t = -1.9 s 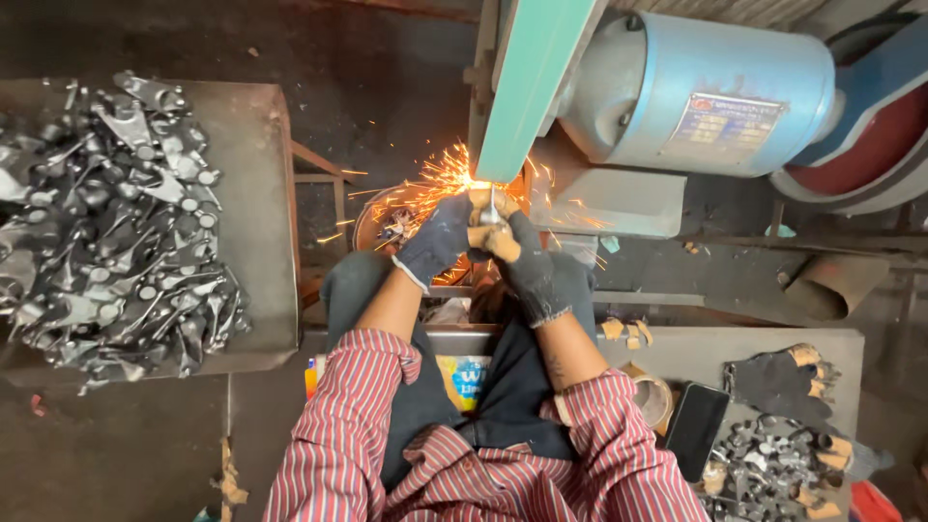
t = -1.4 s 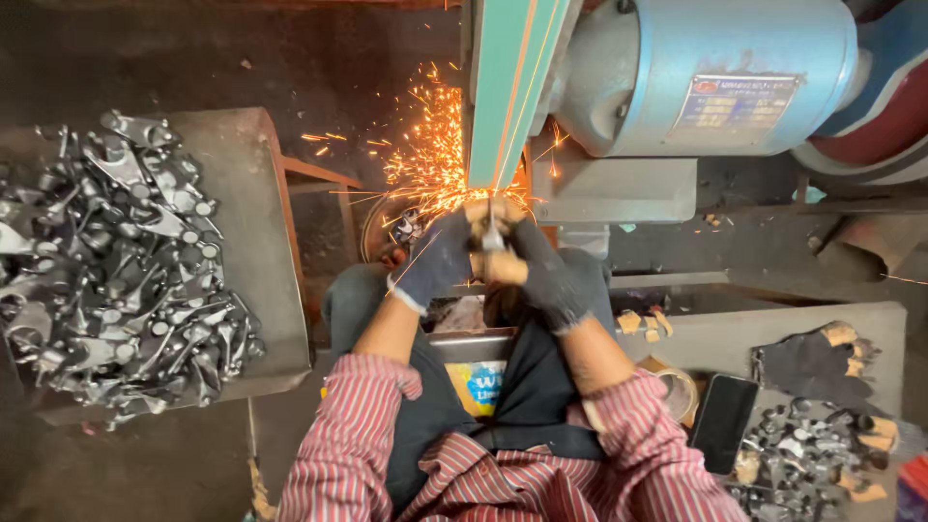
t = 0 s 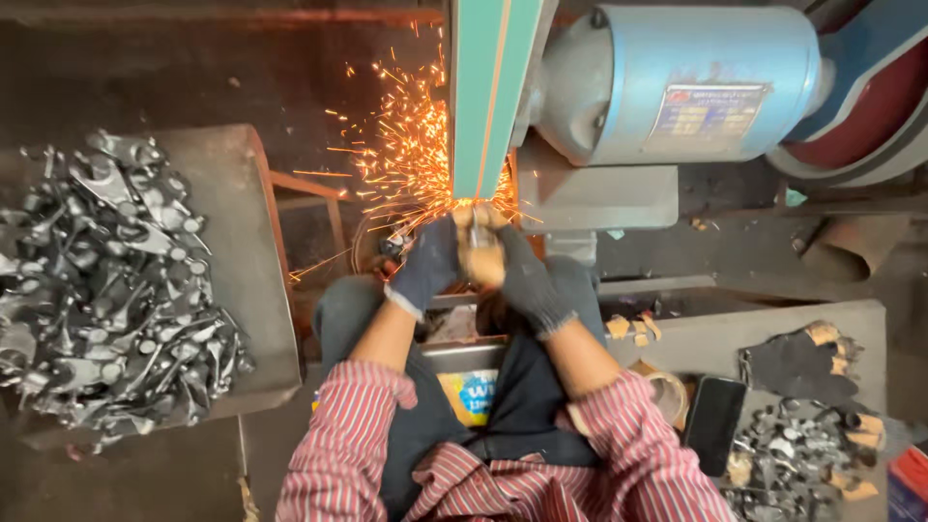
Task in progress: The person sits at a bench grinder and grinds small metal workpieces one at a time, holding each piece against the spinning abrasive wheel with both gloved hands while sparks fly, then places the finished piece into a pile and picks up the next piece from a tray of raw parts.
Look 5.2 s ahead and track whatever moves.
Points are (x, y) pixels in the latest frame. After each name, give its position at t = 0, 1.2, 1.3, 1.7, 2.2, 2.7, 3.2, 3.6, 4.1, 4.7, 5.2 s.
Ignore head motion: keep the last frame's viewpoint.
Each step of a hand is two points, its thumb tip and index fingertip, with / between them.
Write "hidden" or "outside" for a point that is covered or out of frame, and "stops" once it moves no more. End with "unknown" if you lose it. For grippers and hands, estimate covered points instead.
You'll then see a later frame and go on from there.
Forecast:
small forked metal workpiece: (478, 233) (518, 188) (481, 224) hidden hidden hidden hidden hidden hidden hidden hidden
small forked metal workpiece: hidden hidden hidden hidden (443, 269) (458, 200) (481, 196) (517, 199) (470, 196) (477, 196) (488, 195)
left hand: (491, 245)/(493, 220) (519, 218)/(508, 206) (430, 236)/(431, 223) (123, 159)/(94, 141) (452, 285)/(438, 268) (460, 207)/(456, 198) (480, 204)/(481, 202) (511, 217)/(513, 202) (463, 222)/(464, 208) (476, 207)/(468, 202) (476, 213)/(483, 201)
right hand: (475, 253)/(471, 223) (525, 180)/(506, 175) (510, 209)/(508, 198) (427, 303)/(428, 270) (464, 265)/(453, 251) (466, 191)/(450, 203) (497, 200)/(484, 201) (534, 203)/(529, 190) (469, 206)/(461, 208) (493, 195)/(471, 189) (475, 200)/(473, 204)

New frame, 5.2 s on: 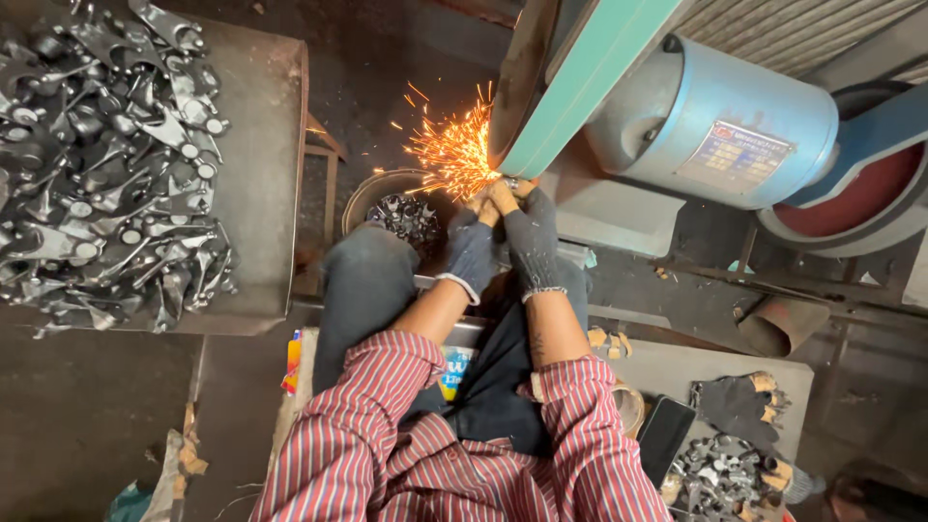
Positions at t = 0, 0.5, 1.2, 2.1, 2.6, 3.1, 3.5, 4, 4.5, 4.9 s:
small forked metal workpiece: (509, 186) (507, 184) (521, 219) (503, 200) (501, 258) (497, 251) (502, 271) (498, 193) (500, 233) (487, 184)
left hand: (493, 200)/(501, 191) (507, 191)/(503, 190) (519, 232)/(515, 209) (509, 236)/(519, 211) (513, 294)/(503, 226) (508, 288)/(496, 228) (519, 308)/(521, 251) (492, 224)/(503, 211) (491, 258)/(504, 220) (483, 197)/(488, 194)
right hand: (498, 186)/(493, 190) (519, 191)/(511, 191) (515, 240)/(528, 232) (499, 219)/(490, 208) (507, 257)/(476, 250) (503, 260)/(483, 260) (511, 274)/(511, 270) (489, 202)/(483, 199) (514, 209)/(499, 213) (495, 198)/(482, 205)

